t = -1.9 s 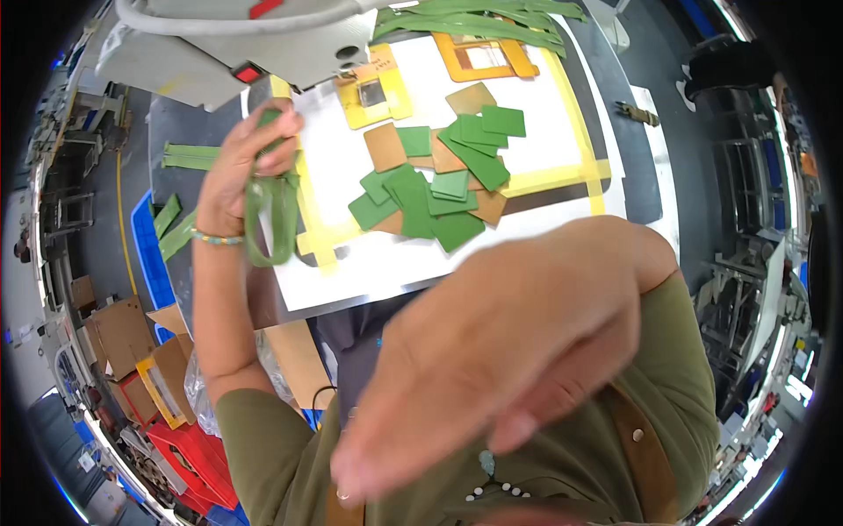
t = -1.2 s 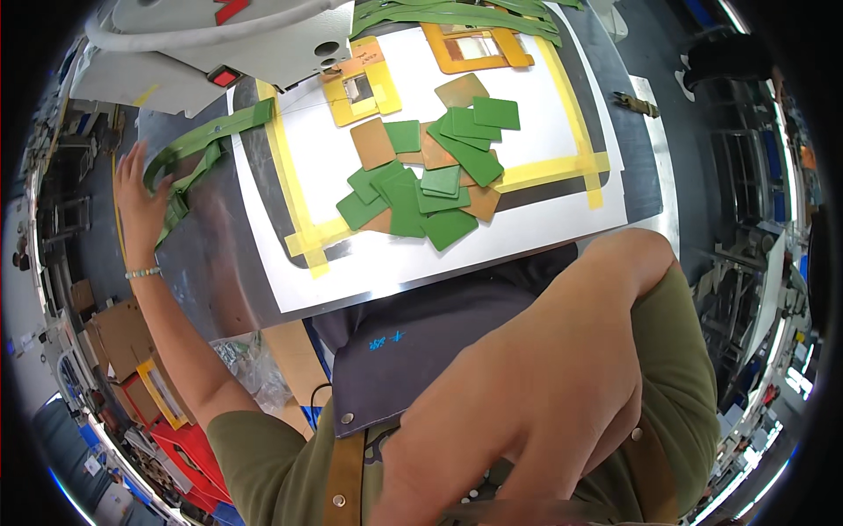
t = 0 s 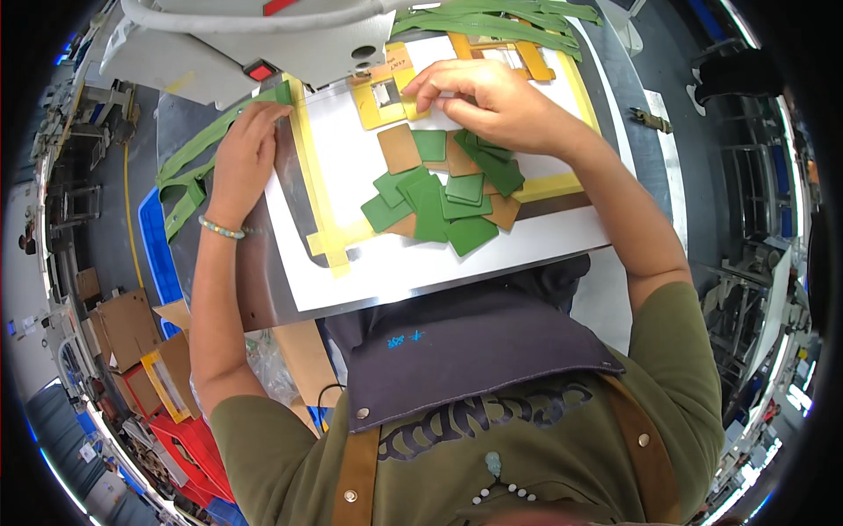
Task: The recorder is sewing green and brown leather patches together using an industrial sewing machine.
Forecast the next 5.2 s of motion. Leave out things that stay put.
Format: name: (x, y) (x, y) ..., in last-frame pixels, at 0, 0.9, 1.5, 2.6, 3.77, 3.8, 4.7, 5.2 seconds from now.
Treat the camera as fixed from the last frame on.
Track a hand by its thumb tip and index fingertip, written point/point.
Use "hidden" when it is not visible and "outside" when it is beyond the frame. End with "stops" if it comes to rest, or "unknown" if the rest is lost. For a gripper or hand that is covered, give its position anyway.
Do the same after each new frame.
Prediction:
green leather patch with brown back: (399, 147) (391, 152) (336, 137) (379, 96) (369, 94) (369, 95) (373, 98) (377, 97)
left hand: (270, 127)/(282, 113) (381, 165)/(388, 141) (329, 145)/(333, 120) (359, 127)/(378, 104) (352, 120)/(366, 100) (355, 119)/(370, 99) (348, 125)/(360, 106) (350, 124)/(361, 105)
right hand: (448, 104)/(428, 108) (422, 158)/(415, 144) (412, 95)/(392, 70) (423, 113)/(407, 100) (409, 129)/(386, 107) (408, 129)/(386, 107) (438, 18)/(438, 18) outside

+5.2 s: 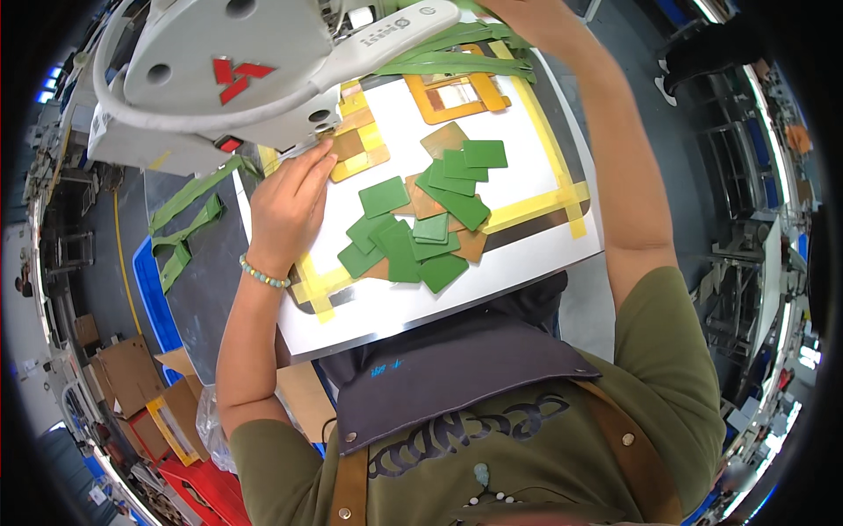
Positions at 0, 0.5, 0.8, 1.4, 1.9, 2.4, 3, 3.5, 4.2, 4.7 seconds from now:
green zipper strip: hidden (391, 123) (394, 125) (427, 112) (421, 120) (426, 116) (417, 120) (473, 96) stops
left hand: (321, 175)/(329, 157) (312, 177)/(329, 156) (348, 180)/(348, 152) (351, 180)/(349, 152) (351, 183)/(352, 154) (350, 180)/(346, 153) (354, 179)/(351, 155) (324, 176)/(323, 158) (350, 192)/(345, 157) (356, 180)/(351, 151)
right hand: outside (406, 101)/(417, 104) (405, 110)/(409, 113) (471, 68)/(473, 62) (407, 141)/(373, 136) (399, 54)/(376, 53) (416, 125)/(404, 117) (395, 150)/(361, 151) (403, 157)/(367, 157) (411, 141)/(376, 148)

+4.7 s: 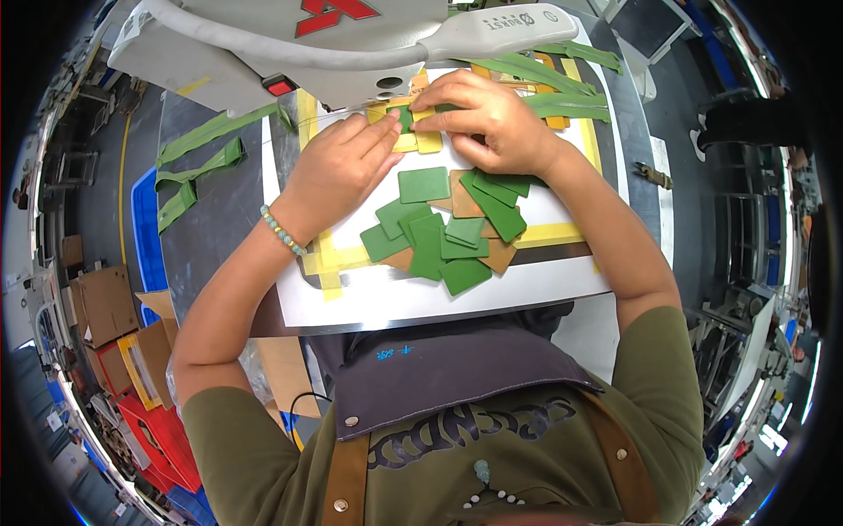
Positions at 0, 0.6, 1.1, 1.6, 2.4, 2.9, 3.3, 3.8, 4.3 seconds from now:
green leather patch with brown back: (402, 120) (397, 122) (397, 121) (390, 119) (392, 119) (385, 122) (398, 118) stops
green zipper strip: (537, 105) (466, 121) (549, 105) (560, 105) (550, 105) (533, 105) (530, 107) (538, 105) (541, 105)
left hand: (392, 157)/(395, 126) (379, 164)/(384, 131) (396, 171)/(392, 132) (399, 173)/(398, 133) (397, 172)/(398, 131) (369, 163)/(376, 131) (383, 173)/(389, 133) (393, 164)/(395, 133) (390, 164)/(394, 130)
right hand: (460, 132)/(423, 130) (453, 127)/(444, 113) (439, 156)/(440, 128) (442, 133)/(462, 129) (446, 133)/(446, 127) (430, 162)/(408, 134) (428, 171)/(413, 140) (447, 143)/(422, 132) (441, 145)/(418, 132)

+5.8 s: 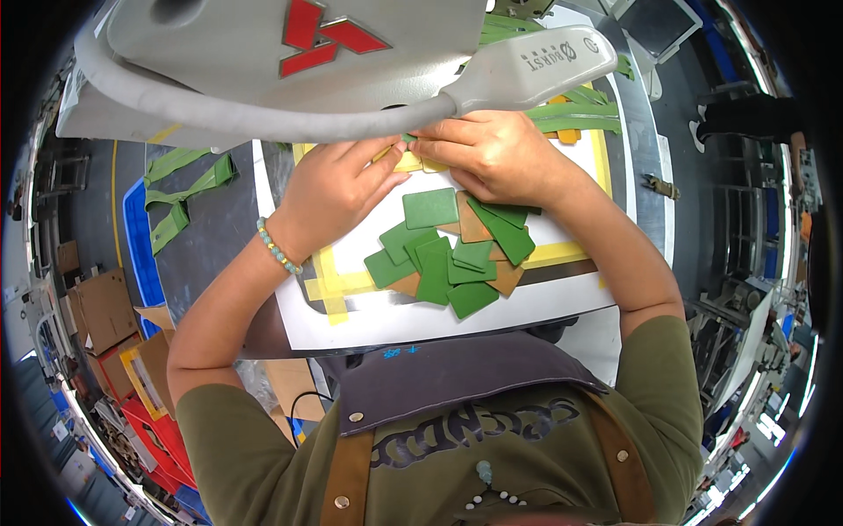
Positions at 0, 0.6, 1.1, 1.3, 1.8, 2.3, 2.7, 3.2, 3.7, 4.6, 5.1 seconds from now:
green zipper strip: (553, 117) (553, 115) (557, 111) (558, 110) (551, 111) (546, 106) (555, 105) (566, 108) (566, 108) (198, 162) (199, 194)
yellow hinged sewing template: (416, 154) (416, 154) (416, 154) (416, 154) (416, 154) (416, 154) (416, 154) (416, 154) (415, 138) (402, 136) (402, 136)
left hand: (394, 181)/(395, 151) (370, 186)/(388, 157) (364, 177)/(387, 154) (363, 177)/(388, 154) (362, 172)/(392, 147) (356, 165)/(386, 144) (352, 160)/(368, 144) (337, 155)/(342, 130) (365, 166)/(368, 125) (158, 151)/(168, 140) (351, 177)/(365, 151)
right hand: (449, 161)/(428, 152) (448, 165)/(426, 149) (462, 161)/(437, 144) (462, 164)/(439, 148) (460, 166)/(437, 148) (458, 160)/(432, 140) (457, 161)/(436, 138) (449, 138)/(436, 118) (443, 142)/(453, 128) (470, 204)/(468, 180) (431, 151)/(401, 135)

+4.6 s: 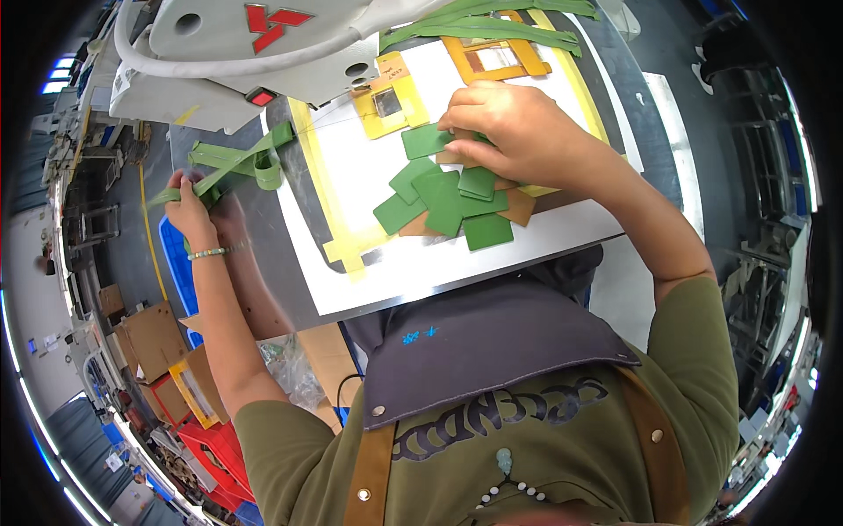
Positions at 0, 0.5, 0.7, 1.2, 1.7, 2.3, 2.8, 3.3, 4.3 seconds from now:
green leather patch with brown back: (425, 141) (425, 141) (425, 141) (425, 141) (420, 144) (402, 171) (349, 131) (381, 102) (385, 98)
left hand: (184, 169)/(192, 160) (352, 150)/(359, 125) (372, 139)/(374, 125) (296, 150)/(295, 143) (237, 157)/(239, 150) (373, 199)/(394, 178) (339, 162)/(347, 141) (369, 136)/(378, 120) (365, 136)/(379, 120)
right hand: (458, 147)/(452, 128) (417, 113)/(387, 106) (419, 117)/(381, 110) (423, 87)/(405, 79) (451, 153)/(447, 140) (405, 149)/(391, 144) (419, 131)/(421, 107) (425, 102)/(419, 94) (420, 119)/(413, 112)

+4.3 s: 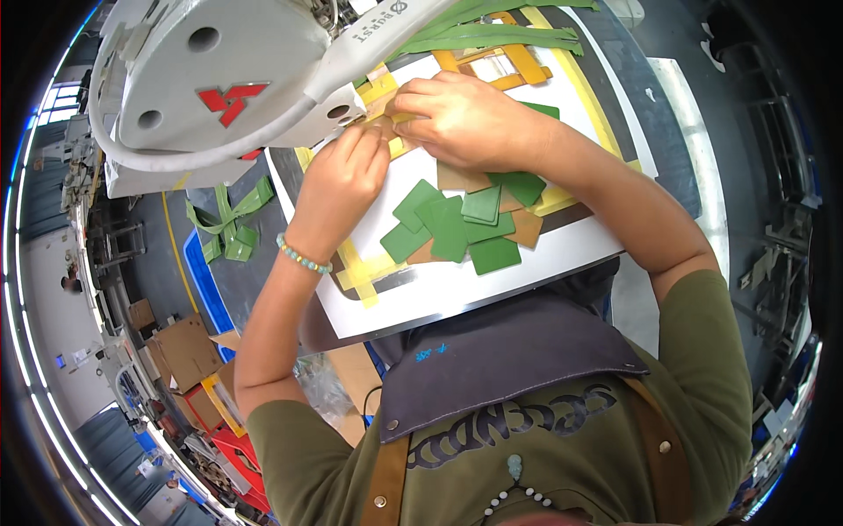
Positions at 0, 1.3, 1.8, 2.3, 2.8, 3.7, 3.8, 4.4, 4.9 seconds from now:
green zipper strip: hidden hidden hidden (447, 82) (442, 98) (453, 93) (448, 96) (445, 101) (507, 67)
left hand: (367, 163)/(379, 146) (371, 162)/(369, 145) (367, 163)/(364, 141) (365, 162)/(362, 147) (389, 168)/(386, 136) (390, 166)/(380, 136) (389, 165)/(377, 136) (388, 171)/(384, 140) (393, 172)/(384, 139)
right hand: (420, 141)/(413, 133) (447, 47)/(439, 31) (451, 27)/(443, 23) (461, 53)/(479, 68) (449, 76)/(465, 81) (437, 63)/(418, 63) (453, 82)/(440, 78) (459, 100)/(449, 96) (433, 145)/(410, 129)

